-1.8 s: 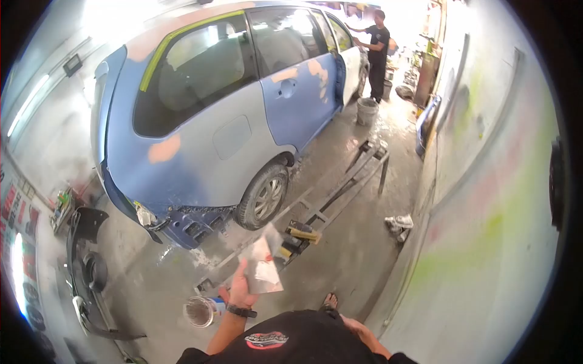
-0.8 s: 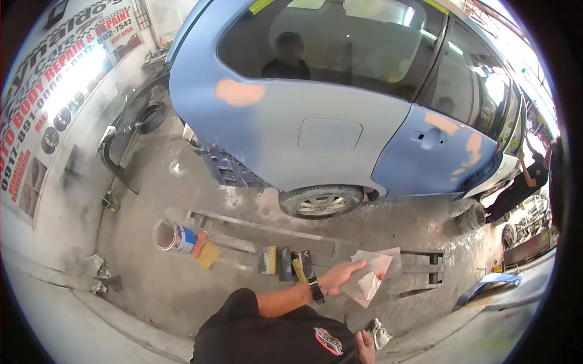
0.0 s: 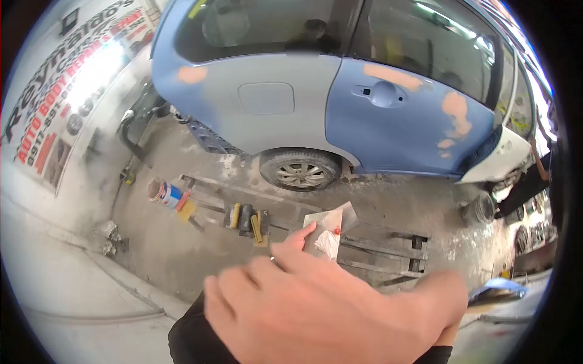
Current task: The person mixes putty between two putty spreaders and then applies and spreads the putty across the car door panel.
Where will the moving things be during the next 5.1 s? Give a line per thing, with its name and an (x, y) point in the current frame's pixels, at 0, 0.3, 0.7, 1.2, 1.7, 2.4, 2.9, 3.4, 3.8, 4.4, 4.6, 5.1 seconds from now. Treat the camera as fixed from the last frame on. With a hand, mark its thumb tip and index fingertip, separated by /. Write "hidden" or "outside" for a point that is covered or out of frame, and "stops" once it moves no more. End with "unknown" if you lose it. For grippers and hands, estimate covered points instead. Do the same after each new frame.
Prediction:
metal putty spreader with putty blob: (322, 236) (329, 240) (370, 231) (348, 198) (378, 185) (399, 199) (415, 201) (402, 168) (412, 146) (402, 152) (398, 149) (398, 147)
metal putty spreader: (348, 217) (351, 217) (392, 207) (367, 177) (395, 166) (412, 187) (423, 181) (438, 164) (451, 139) (421, 162) (416, 171) (424, 149)
left hand: (315, 222)/(328, 228) (320, 226)/(335, 226) (363, 213)/(378, 220) (343, 184)/(352, 191) (371, 169)/(383, 178) (393, 186)/(399, 195) (413, 184)/(413, 192) (396, 154)/(406, 161) (402, 129)/(408, 142) (395, 138)/(396, 161) (389, 137)/(389, 159) (386, 136)/(403, 140)
right hand: (271, 334)/(269, 307) (370, 312)/(378, 291) (395, 255)/(392, 250) (388, 239)/(391, 231) (410, 216)/(408, 211) (429, 192)/(423, 195) (432, 191)/(425, 191) (443, 173)/(441, 165) (453, 157)/(452, 135) (418, 175)/(415, 160) (409, 183)/(407, 171) (418, 172)/(423, 151)

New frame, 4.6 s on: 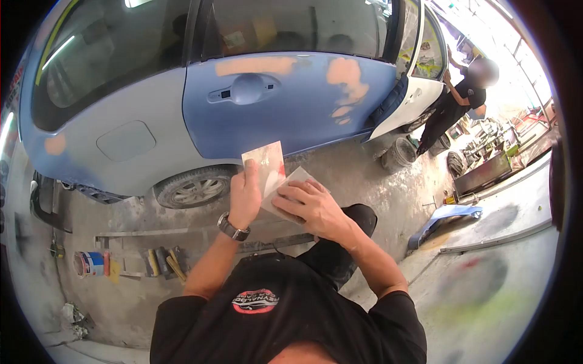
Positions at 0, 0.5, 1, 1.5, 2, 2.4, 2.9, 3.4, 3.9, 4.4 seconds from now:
metal putty spreader with putty blob: (266, 168) (262, 170) (257, 172) (258, 175) (240, 169) (249, 170) (247, 165) (242, 166) (247, 170) (242, 169)
metal putty spreader: (292, 195) (290, 176) (324, 169) (310, 164) (296, 185) (275, 197) (274, 179) (289, 183) (291, 172) (293, 181)
left hand: (248, 160)/(259, 182) (243, 162)/(268, 158) (242, 168)/(256, 169) (248, 170)/(257, 184) (228, 164)/(240, 164) (239, 167)/(244, 179) (233, 160)/(253, 153) (235, 163)/(245, 186) (239, 166)/(250, 179) (226, 163)/(240, 161)
right hand: (288, 211)/(279, 201) (291, 205)/(285, 186) (319, 198)/(309, 176) (298, 195)/(286, 173) (301, 192)/(286, 176) (280, 216)/(262, 202) (283, 196)/(270, 175) (291, 196)/(279, 175) stops

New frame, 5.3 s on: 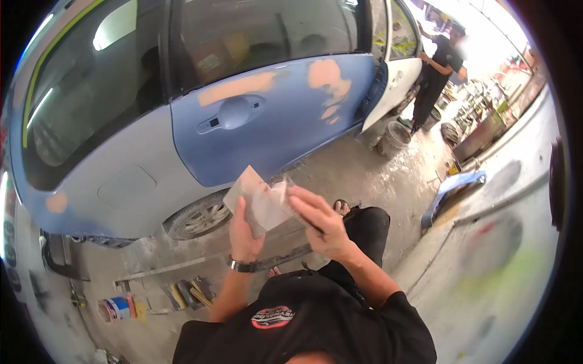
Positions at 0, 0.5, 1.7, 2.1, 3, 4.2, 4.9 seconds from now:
metal putty spreader with putty blob: (257, 200) (248, 210) (334, 136) (405, 203) (397, 167) (405, 174) (412, 184)
metal putty spreader: (296, 202) (370, 218) (446, 284) (425, 226) (436, 187) (435, 164) (430, 171)
left hand: (237, 198)/(249, 189) (229, 205)/(241, 195) (322, 121)/(333, 119) (400, 191)/(410, 197) (393, 163)/(393, 160) (403, 172)/(403, 188) (411, 178)/(404, 189)
right hand: (307, 222)/(287, 203) (372, 236)/(372, 210) (441, 295)/(449, 281) (428, 233)/(427, 225) (438, 200)/(437, 190) (434, 187)/(429, 174) (432, 183)/(427, 174)

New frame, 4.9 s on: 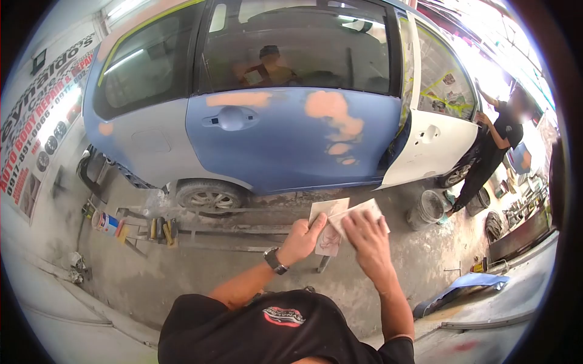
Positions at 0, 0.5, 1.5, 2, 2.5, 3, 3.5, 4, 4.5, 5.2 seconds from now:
metal putty spreader with putty blob: (328, 226) (314, 196) (348, 221) (353, 224) (348, 216) (344, 225) (377, 212) (425, 228) (470, 224) (487, 217)
metal putty spreader: (359, 221) (361, 235) (376, 251) (361, 251) (386, 248) (363, 256) (399, 241) (437, 262) (482, 244) (506, 221)
left hand: (321, 215)/(321, 229) (300, 197)/(306, 187) (344, 220)/(347, 214) (347, 213)/(356, 219) (341, 207)/(346, 206) (342, 214)/(338, 223) (377, 213)/(387, 216) (423, 224)/(422, 231) (469, 220)/(465, 232) (488, 214)/(484, 220)
right hand: (358, 239)/(349, 221) (355, 253)/(353, 236) (387, 241)/(379, 238) (369, 258)/(370, 238) (376, 260)/(381, 238) (351, 270)/(345, 252) (392, 263)/(397, 243) (429, 271)/(435, 253) (475, 254)/(478, 238) (505, 233)/(509, 219)

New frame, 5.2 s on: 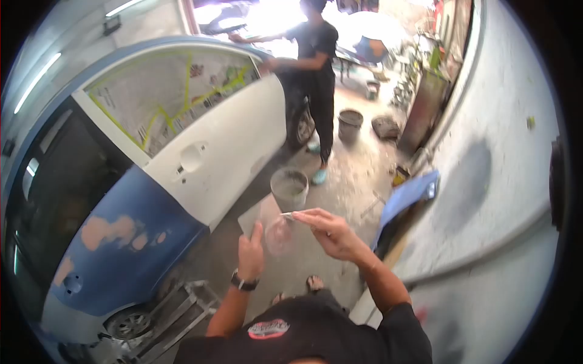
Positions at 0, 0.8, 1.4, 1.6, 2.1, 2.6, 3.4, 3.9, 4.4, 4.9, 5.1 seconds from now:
metal putty spreader with putty blob: (268, 226) (271, 218) (240, 230) (237, 235) (242, 232) (234, 220) (236, 222) (250, 219) (246, 215) (244, 218) (249, 216)
metal putty spreader: (296, 216) (315, 205) (284, 218) (274, 214) (261, 212) (275, 198) (283, 200) (286, 221) (274, 207) (291, 200) (286, 205)
left hand: (261, 227)/(268, 231) (256, 219)/(270, 204) (232, 237)/(249, 240) (228, 239)/(249, 250) (235, 236)/(240, 230) (227, 222)/(243, 227) (219, 225)/(230, 216) (235, 221)/(248, 225) (239, 218)/(251, 206) (234, 222)/(251, 224) (238, 221)/(256, 229)
right hand: (315, 229)/(294, 215) (330, 223)/(324, 208) (296, 229)/(275, 219) (292, 233)/(269, 222) (280, 219)/(253, 210) (286, 216)/(263, 208) (290, 213)/(269, 204) (297, 236)/(280, 236) (293, 226)/(277, 215) (302, 215)/(279, 208) (298, 223)/(277, 212)

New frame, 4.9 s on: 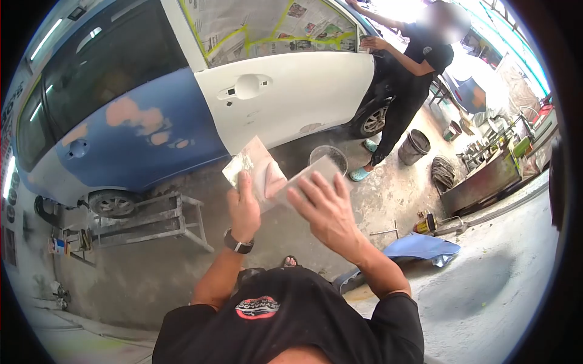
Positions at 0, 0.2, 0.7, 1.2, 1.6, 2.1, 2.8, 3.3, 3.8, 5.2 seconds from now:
metal putty spreader with putty blob: (256, 172) (262, 174) (266, 179) (281, 178) (282, 177) (285, 161) (266, 165) (282, 180) (288, 184) (277, 168)
metal putty spreader: (312, 184) (304, 186) (295, 181) (322, 161) (315, 195) (310, 183) (312, 224) (320, 196) (335, 169) (331, 174)
left hand: (242, 171)/(259, 182) (247, 172)/(261, 190) (245, 172)/(262, 171) (268, 171)/(275, 188) (272, 171)/(278, 180) (276, 161)/(298, 159) (255, 165)/(261, 158) (272, 177)/(282, 177) (275, 174)/(289, 182) (263, 168)/(276, 170)
right hand: (314, 206)/(295, 185) (304, 211)/(291, 187) (314, 200)/(292, 181) (334, 184)/(318, 159) (309, 218)/(290, 207) (307, 210)/(303, 191) (324, 206)/(313, 203) (330, 212)/(321, 196) (350, 194)/(336, 174) (330, 200)/(315, 177)

